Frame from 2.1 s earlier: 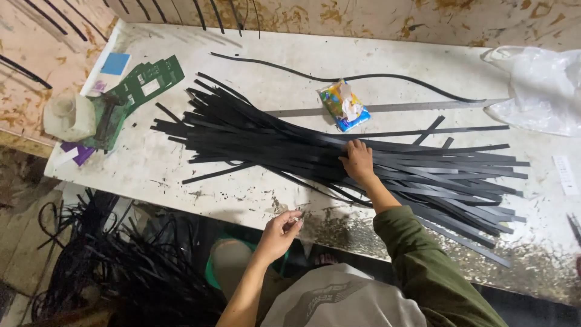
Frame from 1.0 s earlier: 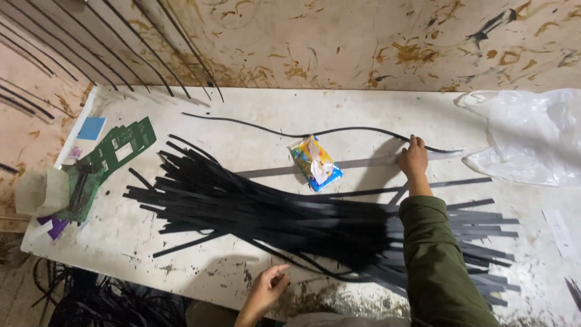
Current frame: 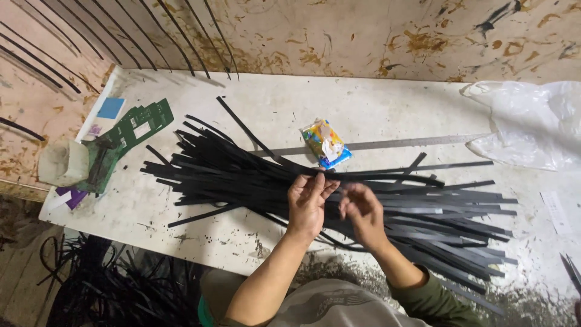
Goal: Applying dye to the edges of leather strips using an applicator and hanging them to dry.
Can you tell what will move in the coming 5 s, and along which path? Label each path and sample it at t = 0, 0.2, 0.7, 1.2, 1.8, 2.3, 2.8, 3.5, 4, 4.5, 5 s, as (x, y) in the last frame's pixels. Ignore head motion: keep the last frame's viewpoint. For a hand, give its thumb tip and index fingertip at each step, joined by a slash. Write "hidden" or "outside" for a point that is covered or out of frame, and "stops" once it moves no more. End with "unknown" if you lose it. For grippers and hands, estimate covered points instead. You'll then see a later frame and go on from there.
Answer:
black leather strip: (313, 174) (311, 196) (299, 233) (322, 240) (351, 250) (340, 253) (379, 294) (263, 306) outside outside (173, 322)
left hand: (321, 178)/(322, 173) (315, 201)/(316, 195) (289, 240)/(287, 229) (242, 256)/(234, 237) (240, 269)/(236, 264) (176, 268)/(182, 261) (244, 267)/(252, 254) (232, 322)/(246, 322) outside outside outside
right hand: (347, 203)/(348, 189) (364, 198)/(361, 196) (366, 238)/(364, 241) (426, 235)/(432, 238) (523, 237)/(512, 239) unknown

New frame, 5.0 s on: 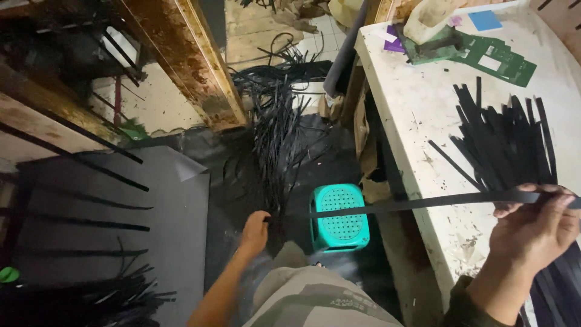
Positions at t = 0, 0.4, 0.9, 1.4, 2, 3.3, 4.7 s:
black leather strip: (427, 203) (413, 169) (376, 23) hidden hidden hidden hidden
left hand: (263, 222)/(269, 216) (245, 187)/(251, 178) (253, 24)/(257, 20) (269, 53)/(269, 46) (333, 134)/(333, 134) outside outside
right hand: (567, 193)/(546, 190) (552, 166)/(545, 154) outside (346, 12)/(348, 18) (390, 118)/(389, 120) outside outside

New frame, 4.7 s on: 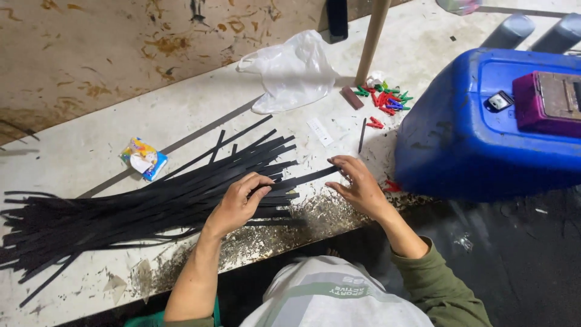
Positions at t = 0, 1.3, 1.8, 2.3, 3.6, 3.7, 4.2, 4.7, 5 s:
black leather strip: (290, 183) (463, 114) (470, 63) (497, 61) (522, 81) (522, 87) (493, 91) (497, 90) (505, 91)
thin applicator stick: hidden hidden hidden hidden outside (557, 136) (565, 132) (572, 129) outside
left hand: (267, 185)/(274, 182) (457, 136)/(477, 104) unknown
right hand: (326, 182)/(329, 161) (535, 122)/(530, 114) outside outside outside (575, 130)/(570, 129) (530, 148)/(528, 142) outside outside

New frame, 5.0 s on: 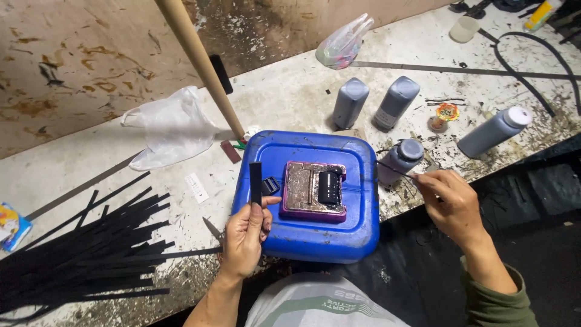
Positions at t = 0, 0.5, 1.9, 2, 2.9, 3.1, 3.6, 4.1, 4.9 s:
thin applicator stick: (396, 171) (357, 169) (350, 176) (349, 175) (335, 177) (331, 182) (344, 183) (359, 190) (359, 185)
right hand: (420, 184)/(418, 178) (390, 178)/(378, 171) (382, 181)/(372, 179) (381, 180)/(371, 178) (364, 191)/(358, 180) (361, 194)/(357, 187) (373, 193)/(367, 184) (387, 196)/(384, 193) (387, 190)/(384, 189)

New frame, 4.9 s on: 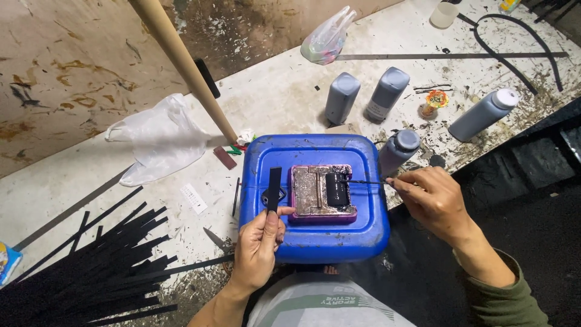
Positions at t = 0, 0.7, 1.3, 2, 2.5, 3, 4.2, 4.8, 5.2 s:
black leather strip: (274, 193) (273, 193) (271, 193) (266, 191) (257, 196) (320, 250) (408, 185) (420, 160) (437, 159)
thin applicator stick: (367, 182) (363, 184) (351, 181) (384, 179) (428, 180) (437, 182) (414, 168) (478, 155) (447, 152)
dye-stained wiping scrap: hidden hidden hidden (413, 172) (413, 172) (413, 172) (413, 172) (456, 162) (463, 159)
left hand: (274, 217)/(281, 240) (274, 218)/(279, 242) (272, 218)/(280, 239) (269, 216)/(285, 228) (264, 218)/(276, 239) (333, 271)/(341, 260) (416, 193)/(420, 194) (435, 162)/(432, 165) (449, 168)/(445, 169)
right hand: (396, 184)/(392, 183) (392, 185)/(392, 185) (375, 185)/(378, 183) (408, 187)/(411, 185) (436, 195)/(440, 194) (438, 199)/(439, 196) (426, 173)/(428, 172) (485, 157)/(490, 155) (459, 168)/(461, 168)

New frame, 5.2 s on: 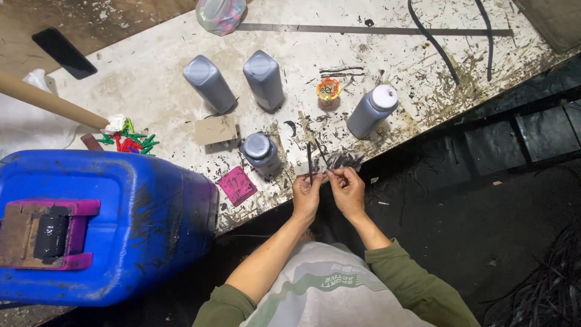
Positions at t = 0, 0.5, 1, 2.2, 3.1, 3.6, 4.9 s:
black leather strip: (310, 162) (309, 178) (313, 168) (300, 150) (296, 145) (287, 140) (297, 148)
thin applicator stick: (321, 154) (317, 154) (311, 154) (325, 179) (326, 175) (332, 181) (323, 171)
dye-stained wiping scrap: (340, 163) (329, 159) (335, 157) (344, 157) (339, 147) (332, 137) (342, 156)
left hand: (320, 174)/(317, 174) (316, 180)/(315, 175) (319, 171)/(316, 163) (328, 159)/(323, 159) (321, 152)/(317, 154) (314, 146)/(310, 149) (317, 160)/(316, 165)
right hand: (330, 174)/(333, 174) (326, 174)/(328, 175) (323, 174)/(323, 177) (333, 183)/(331, 189) (332, 183)/(332, 184) (341, 194)/(335, 200) (330, 178)/(327, 178)

